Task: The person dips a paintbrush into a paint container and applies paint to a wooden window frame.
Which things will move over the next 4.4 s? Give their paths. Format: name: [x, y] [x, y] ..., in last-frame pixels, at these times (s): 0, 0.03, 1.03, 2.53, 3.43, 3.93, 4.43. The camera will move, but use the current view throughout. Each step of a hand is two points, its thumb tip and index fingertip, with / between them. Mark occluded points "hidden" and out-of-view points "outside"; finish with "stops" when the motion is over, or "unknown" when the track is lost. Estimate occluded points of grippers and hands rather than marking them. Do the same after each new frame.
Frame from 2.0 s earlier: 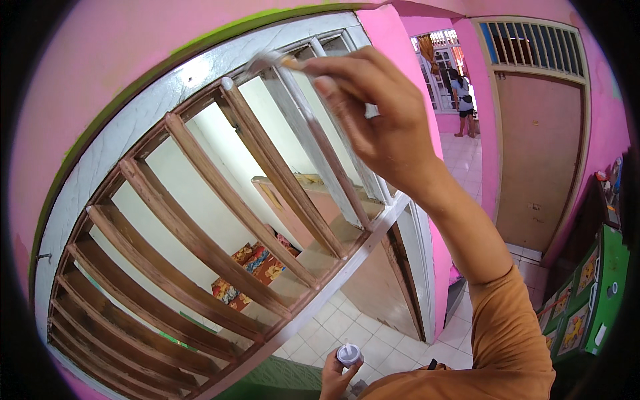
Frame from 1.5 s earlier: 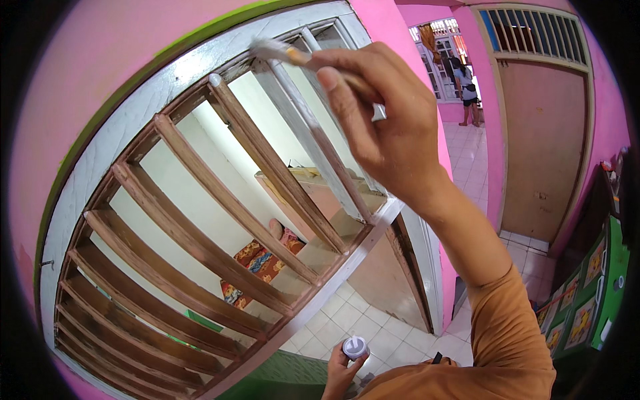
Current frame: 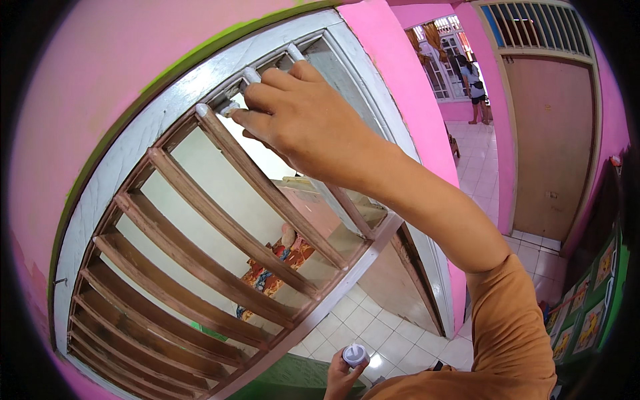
small wooden-handled paintbrush: [232, 112] [232, 112] [253, 97] [309, 89] [321, 75] [341, 60] [295, 84]
right hand: [274, 134]/[255, 122] [273, 133]/[254, 121] [282, 120]/[275, 103] [331, 99]/[328, 97] [351, 69]/[342, 74] [383, 65]/[368, 63] [345, 84]/[328, 82]

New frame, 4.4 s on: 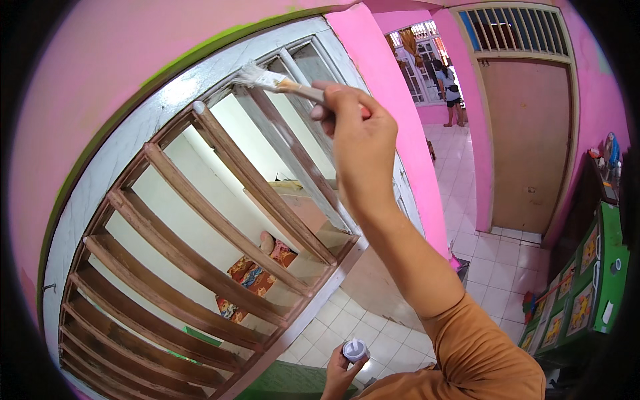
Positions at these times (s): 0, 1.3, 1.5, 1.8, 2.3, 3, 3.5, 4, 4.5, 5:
small wooden-handled paintbrush: [288, 86] [289, 77] [324, 95] [454, 191] [431, 295] [383, 320] [380, 320] [397, 307] [409, 307] [413, 297]
small round paint container: [354, 351] [352, 349] [359, 346] [364, 337] [384, 323] [381, 327] [382, 329] [382, 327] [383, 325] [382, 317]
left hand: [366, 358]/[354, 343] [365, 357]/[354, 340] [369, 355]/[356, 337] [375, 347]/[360, 327] [392, 336]/[379, 312] [390, 341]/[378, 314] [389, 342]/[379, 315] [389, 340]/[376, 314] [391, 338]/[377, 313] [390, 332]/[376, 307]
right hand: [335, 86]/[318, 84] [337, 79]/[325, 77] [382, 101]/[367, 92] [497, 198]/[488, 190] [458, 291]/[455, 285] [391, 316]/[395, 309] [381, 316]/[387, 310] [412, 286]/[413, 288] [430, 281]/[431, 293] [435, 271]/[435, 285]

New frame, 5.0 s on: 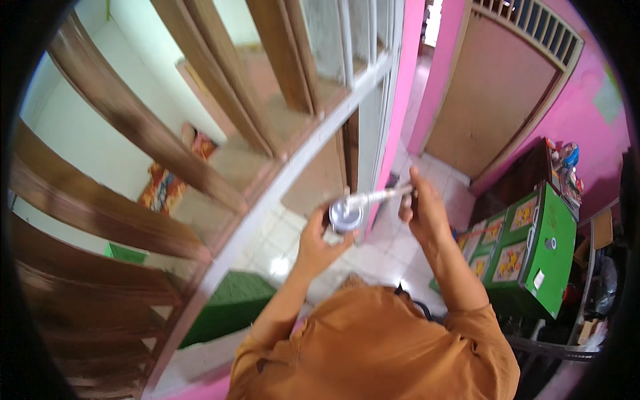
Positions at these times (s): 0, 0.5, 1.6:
small wooden-handled paintbrush: [385, 194] [439, 87] hidden
small round paint container: [345, 215] [341, 224] [324, 242]
left hand: [354, 234]/[337, 202] [353, 240]/[339, 212] [338, 254]/[321, 229]
right hand: [415, 169]/[409, 186] [486, 76]/[469, 91] unknown

